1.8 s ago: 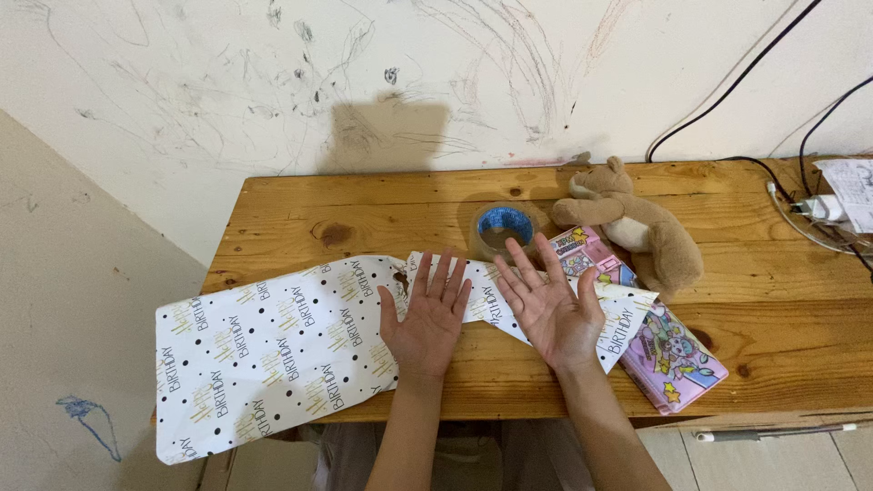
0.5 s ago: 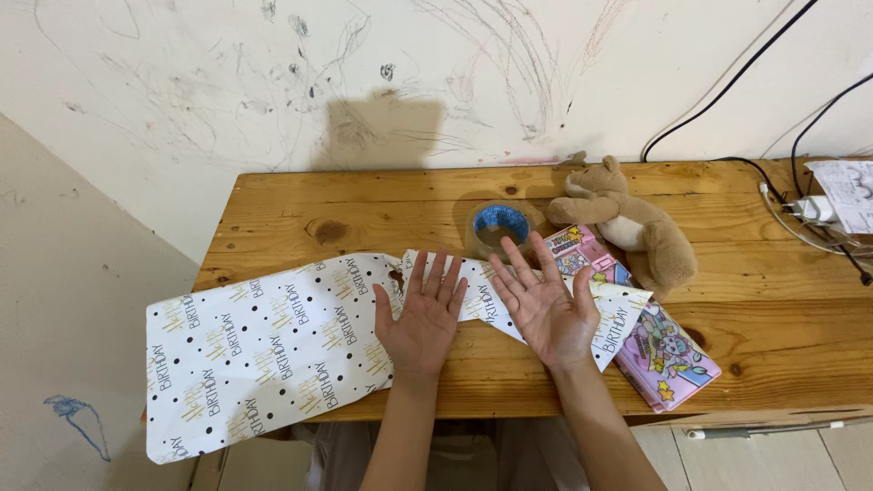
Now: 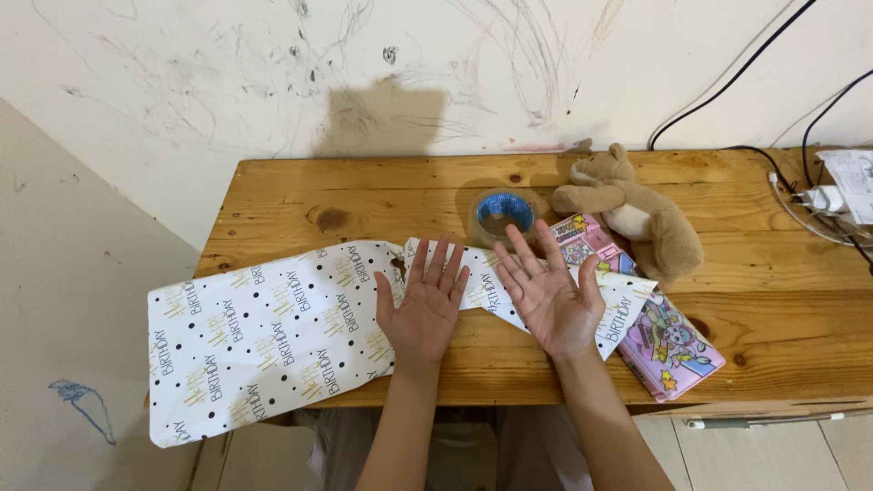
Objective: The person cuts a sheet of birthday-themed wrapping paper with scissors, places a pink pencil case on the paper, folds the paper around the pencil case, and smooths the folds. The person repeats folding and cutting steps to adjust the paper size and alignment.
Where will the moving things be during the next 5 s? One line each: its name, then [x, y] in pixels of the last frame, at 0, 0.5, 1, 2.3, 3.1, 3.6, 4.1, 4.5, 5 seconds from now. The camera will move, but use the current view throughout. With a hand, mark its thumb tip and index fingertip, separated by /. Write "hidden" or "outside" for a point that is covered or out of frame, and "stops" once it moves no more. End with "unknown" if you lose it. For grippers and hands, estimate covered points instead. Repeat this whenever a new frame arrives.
white birthday wrapping paper sheet: [273, 338] [279, 333] [281, 327] [325, 180] [200, 246] [249, 254] [281, 264] [302, 261] [318, 267]
pink cartoon pencil case: [644, 316] [644, 316] [644, 316] [644, 316] [644, 316] [614, 304] [642, 292] [529, 315] [513, 302]
left hand: [375, 272]/[427, 241] [445, 320]/[407, 268] [366, 364]/[355, 332] [335, 268]/[300, 264] [252, 349]/[221, 335] [267, 348]/[265, 328] [367, 345]/[296, 324] [396, 343]/[319, 305] [478, 374]/[468, 305]
right hand: [598, 253]/[537, 222] [474, 308]/[478, 249] [479, 284]/[464, 264] [436, 322]/[460, 282] [491, 298]/[497, 281] [579, 333]/[644, 273] [639, 331]/[674, 273] [560, 352]/[553, 270] [537, 330]/[542, 248]

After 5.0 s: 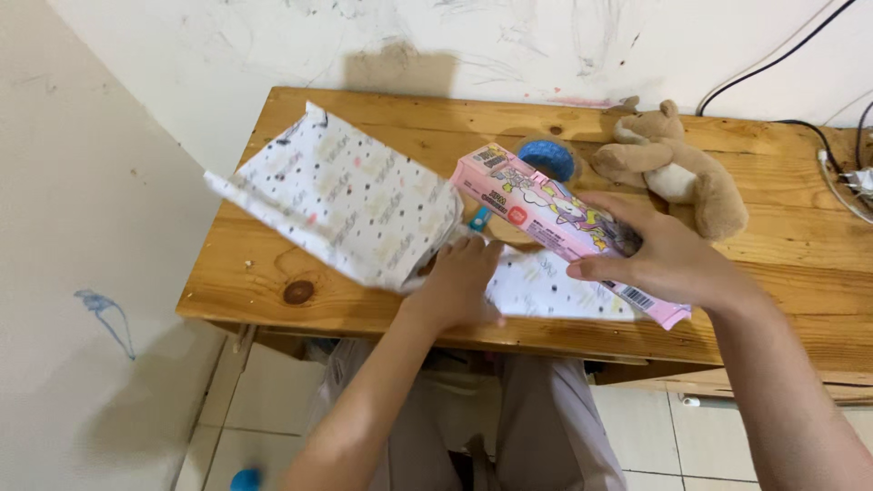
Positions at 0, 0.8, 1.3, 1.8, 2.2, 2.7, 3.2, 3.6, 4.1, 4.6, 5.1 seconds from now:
white birthday wrapping paper sheet: [348, 198] [361, 248] [362, 232] [354, 220] [353, 224] [348, 224] [343, 227] [335, 217] [329, 215] [240, 215] [250, 242]
pink cartoon pencil case: [566, 229] [426, 229] [373, 218] [343, 230] [342, 230] [348, 232] [352, 224] [506, 163] [687, 256] [674, 281] [635, 251]
left hand: [496, 321]/[494, 253] [558, 329]/[575, 307] [405, 312]/[372, 263] [346, 305]/[346, 289] [327, 302]/[326, 294] [318, 308]/[322, 294] [313, 299]/[315, 290] [384, 320]/[378, 267] [424, 297]/[430, 271] [337, 254]/[336, 217] [382, 240]/[388, 207]
right hand: [571, 274]/[582, 197] [454, 287]/[458, 198] [376, 258]/[384, 184] [361, 269]/[357, 195] [366, 275]/[353, 199] [377, 276]/[368, 204] [378, 274]/[372, 193] [509, 228]/[529, 134] [677, 303]/[734, 251] [655, 324]/[718, 277] [601, 284]/[657, 232]

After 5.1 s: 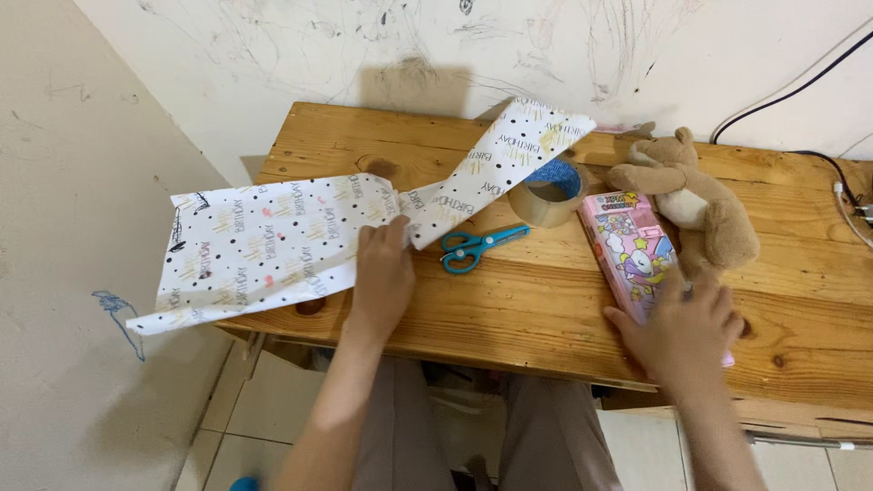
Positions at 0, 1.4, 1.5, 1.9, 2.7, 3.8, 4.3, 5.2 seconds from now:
white birthday wrapping paper sheet: [273, 248] [286, 248] [284, 245] [272, 271] [268, 256] [263, 258] [263, 257] [236, 241]
teal scissors: [480, 245] [507, 300] [486, 320] [453, 308] [417, 254] [409, 249] [415, 244] [402, 212]
left hand: [399, 253]/[406, 221] [400, 259]/[401, 261] [400, 261]/[402, 261] [407, 270]/[406, 267] [400, 270]/[401, 259] [395, 275]/[401, 254] [391, 273]/[393, 261] [301, 241]/[293, 246]
right hand: [614, 309]/[673, 261] [519, 334]/[511, 324] [503, 356]/[494, 348] [474, 303]/[464, 338] [429, 265]/[439, 296] [416, 253]/[425, 287] [420, 253]/[431, 282] [434, 203]/[429, 190]

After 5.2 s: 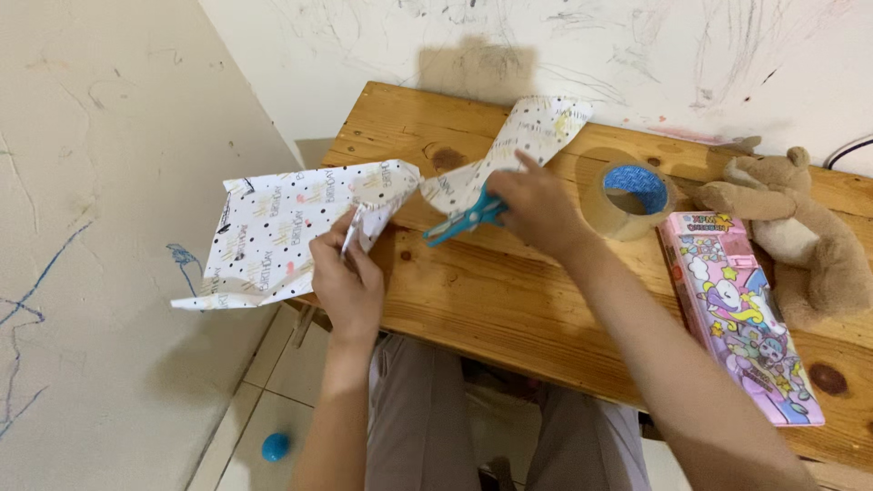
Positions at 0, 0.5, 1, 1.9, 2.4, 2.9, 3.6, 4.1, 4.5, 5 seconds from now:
white birthday wrapping paper sheet: [293, 232] [361, 220] [360, 231] [340, 228] [331, 229] [329, 233] [329, 237] [328, 236] [329, 237] [320, 252]
narrow birthday wrapping paper offcut: [518, 147] [570, 159] [583, 193] [563, 181] stops
teal scissors: [468, 220] [541, 244] [552, 283] [487, 296] [467, 269] [468, 265] [470, 257] [471, 257] [473, 254] [538, 299]
left hand: [356, 236]/[349, 241] [416, 311]/[415, 276] [428, 337]/[420, 276] [465, 236]/[466, 230] [446, 241]/[449, 228] [449, 237]/[446, 225] [451, 243]/[449, 225] [453, 236]/[448, 226] [453, 240]/[450, 232] [445, 230]/[443, 223]
right hand: [494, 207]/[492, 194] [571, 228]/[565, 222] [577, 265]/[563, 253] [482, 278]/[481, 323] [457, 261]/[454, 301] [453, 261]/[454, 283] [457, 242]/[462, 280] [453, 250]/[460, 276] [456, 241]/[462, 271] [520, 303]/[517, 315]

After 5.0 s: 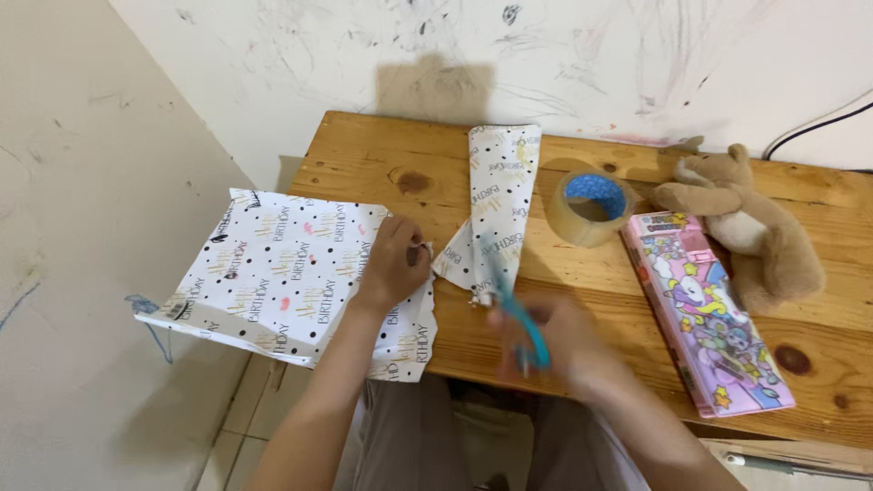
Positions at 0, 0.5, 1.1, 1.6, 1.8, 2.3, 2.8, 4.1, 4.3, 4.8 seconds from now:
white birthday wrapping paper sheet: [293, 278] [331, 256] [474, 225] [474, 225] [476, 215] [513, 237] [501, 230] [486, 200] [486, 194] [435, 183]
narrow birthday wrapping paper offcut: [494, 211] [516, 195] [635, 237] [843, 245] outside [847, 337] stops
teal scissors: [513, 308] [547, 234] [674, 300] outside outside [773, 306] [613, 251] [569, 241] [590, 223] [540, 220]
left hand: [420, 247]/[417, 240] [455, 255]/[456, 247] [628, 266]/[599, 244] [600, 273]/[578, 222] [537, 289]/[513, 264] [553, 300]/[552, 288] [503, 320]/[467, 277] [473, 252]/[471, 245] [449, 220]/[450, 216] [415, 260]/[418, 251]
right hand: [495, 314]/[495, 326] [531, 251]/[559, 246] [633, 319]/[663, 308] [853, 319]/outside outside [747, 316]/[763, 308] [574, 278]/[590, 270] [545, 250]/[578, 239] [557, 232]/[597, 220] [521, 227]/[553, 225]

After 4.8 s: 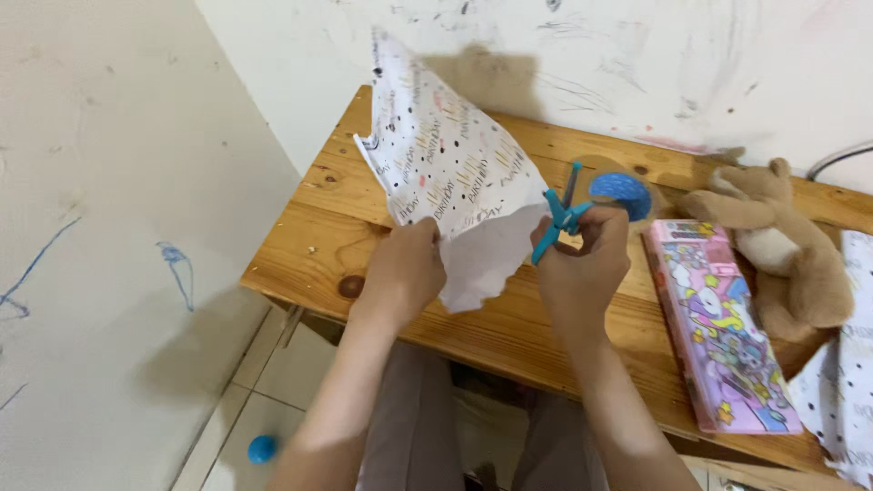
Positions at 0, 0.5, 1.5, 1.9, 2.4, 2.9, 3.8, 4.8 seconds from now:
white birthday wrapping paper sheet: [457, 170] [433, 172] [408, 200] [404, 198] [397, 181] [375, 193] [387, 250] [379, 230]
teal scissors: [561, 218] [452, 264] [495, 245] [494, 242] [541, 214] [533, 206] [549, 149] [570, 344]
left hand: [431, 247]/[435, 239] [428, 281]/[434, 253] [372, 261]/[339, 257] [347, 263]/[340, 230] [337, 251]/[305, 228] [331, 284]/[343, 274] [468, 357]/[458, 332] [494, 303]/[467, 278]
right hand: [540, 224]/[573, 224] [477, 259]/[478, 245] [479, 261]/[518, 237] [483, 259]/[505, 248] [513, 226]/[534, 215] [512, 235]/[524, 223] [517, 181]/[538, 173] [562, 348]/[546, 376]

